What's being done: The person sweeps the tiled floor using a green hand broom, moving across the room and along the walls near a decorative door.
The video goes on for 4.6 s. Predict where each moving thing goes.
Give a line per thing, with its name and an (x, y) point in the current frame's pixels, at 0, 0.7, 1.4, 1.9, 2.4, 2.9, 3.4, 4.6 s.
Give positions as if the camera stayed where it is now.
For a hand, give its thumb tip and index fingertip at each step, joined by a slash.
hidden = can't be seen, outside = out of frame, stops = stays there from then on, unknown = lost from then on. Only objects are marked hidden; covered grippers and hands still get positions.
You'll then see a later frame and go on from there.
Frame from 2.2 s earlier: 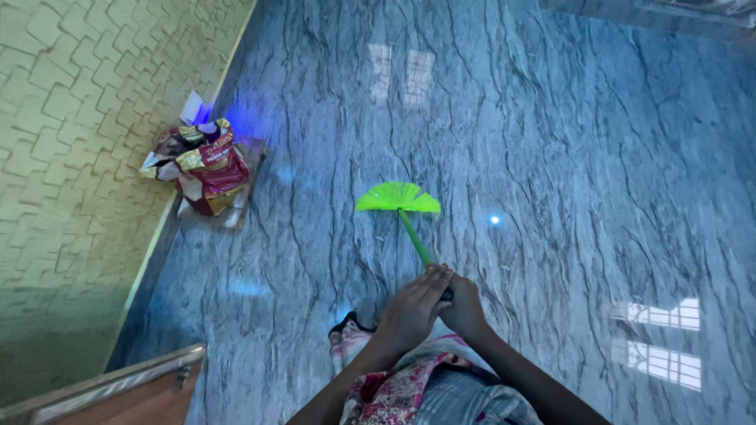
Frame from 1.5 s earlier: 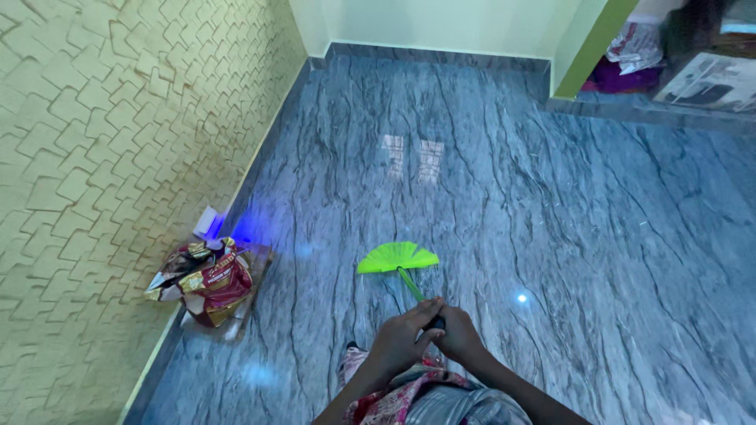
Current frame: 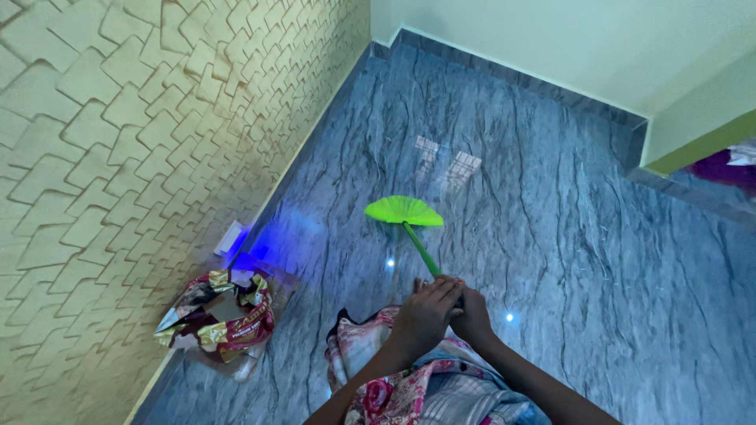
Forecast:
green fan-headed broom: (411, 233) (435, 136) (440, 70) (429, 25) (428, 4) outside outside outside
left hand: (458, 314)/(459, 284) (458, 199)/(458, 174) (454, 129)/(456, 108) (435, 61)/(437, 47) (427, 64)/(431, 49) outside outside outside
right hand: (441, 298)/(439, 279) (441, 199)/(441, 182) (439, 134)/(441, 119) (423, 71)/(424, 58) (414, 46)/(415, 42) outside outside (505, 6)/(514, 12)

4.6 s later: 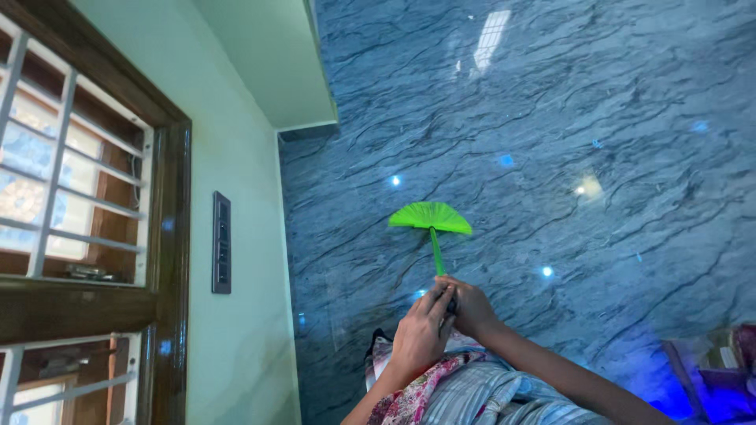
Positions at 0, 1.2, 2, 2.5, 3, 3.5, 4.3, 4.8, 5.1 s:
green fan-headed broom: (433, 238) (530, 143) (492, 56) outside outside outside outside outside outside
left hand: (451, 321)/(450, 291) (530, 222)/(532, 194) (528, 99)/(530, 78) (497, 43)/(495, 33) (485, 3)/outside outside outside outside outside
right hand: (439, 301)/(437, 286) (513, 227)/(516, 206) (504, 115)/(502, 104) (481, 58)/(478, 50) (468, 33)/(468, 30) outside outside outside outside

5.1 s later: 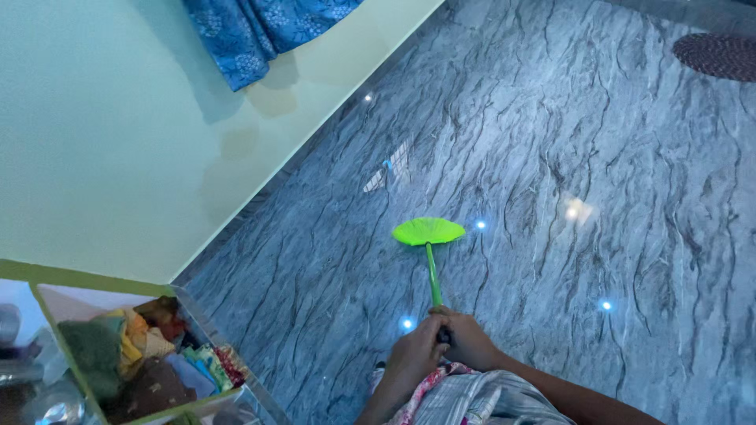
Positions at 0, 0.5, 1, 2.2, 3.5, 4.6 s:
green fan-headed broom: (430, 255) (422, 182) (401, 112) (413, 13) outside outside
left hand: (446, 349)/(444, 323) (429, 276)/(425, 256) (403, 177)/(399, 164) (402, 51)/(404, 37) outside outside
right hand: (433, 347)/(429, 326) (422, 282)/(417, 262) (397, 188)/(394, 177) (399, 64)/(401, 58) outside outside

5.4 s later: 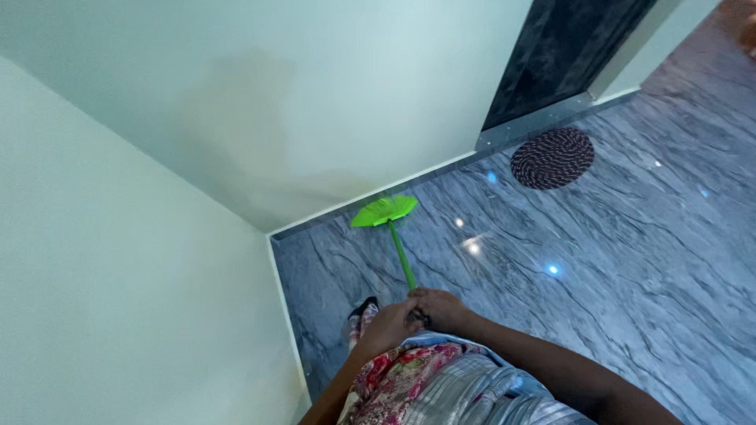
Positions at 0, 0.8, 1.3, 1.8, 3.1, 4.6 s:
green fan-headed broom: (395, 234) (519, 229) (566, 260) (681, 308) outside outside
left hand: (421, 328)/(419, 309) (456, 304)/(466, 297) (504, 324)/(518, 319) (611, 347)/(627, 344) outside outside
right hand: (421, 318)/(412, 309) (459, 307)/(463, 296) (491, 332)/(504, 314) (582, 353)/(593, 334) outside outside

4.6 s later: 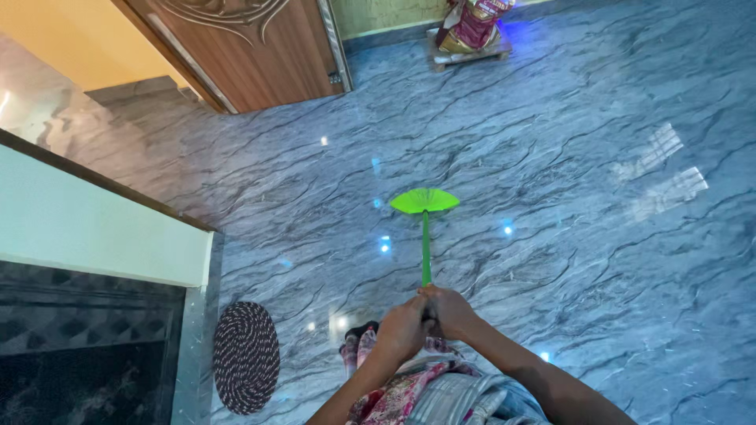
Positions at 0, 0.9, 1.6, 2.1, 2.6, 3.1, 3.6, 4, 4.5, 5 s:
green fan-headed broom: (425, 226) (382, 124) (397, 84) (462, 30) (514, 34) (550, 9) outside outside outside outside
left hand: (429, 325)/(425, 308) (390, 183)/(392, 168) (376, 135)/(378, 127) (425, 75)/(428, 69) (468, 70)/(476, 63) (506, 40)/(517, 33) outside outside outside outside
right hand: (428, 327)/(421, 298) (393, 193)/(387, 179) (389, 162)/(392, 159) (423, 100)/(425, 92) (462, 92)/(466, 88) (495, 64)/(506, 61) (543, 4)/(549, 2) outside outside outside

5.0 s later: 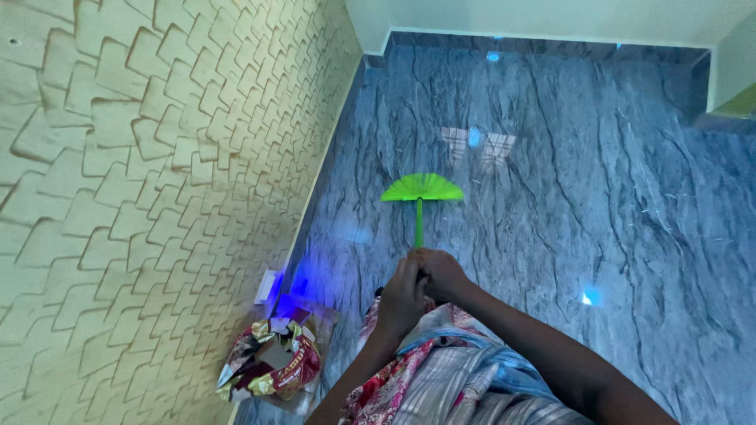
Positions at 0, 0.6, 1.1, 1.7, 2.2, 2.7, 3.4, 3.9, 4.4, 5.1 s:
green fan-headed broom: (419, 208) (381, 111) (358, 76) outside outside outside outside outside outside outside
left hand: (426, 277)/(421, 267) (381, 175)/(379, 164) (339, 137)/(343, 129) (358, 72)/(354, 64) (372, 10)/(374, 3) outside outside outside outside outside
right hand: (412, 284)/(412, 270) (378, 193)/(375, 179) (344, 161)/(339, 136) (358, 88)/(357, 80) (370, 36)/(371, 27) outside outside outside outside outside

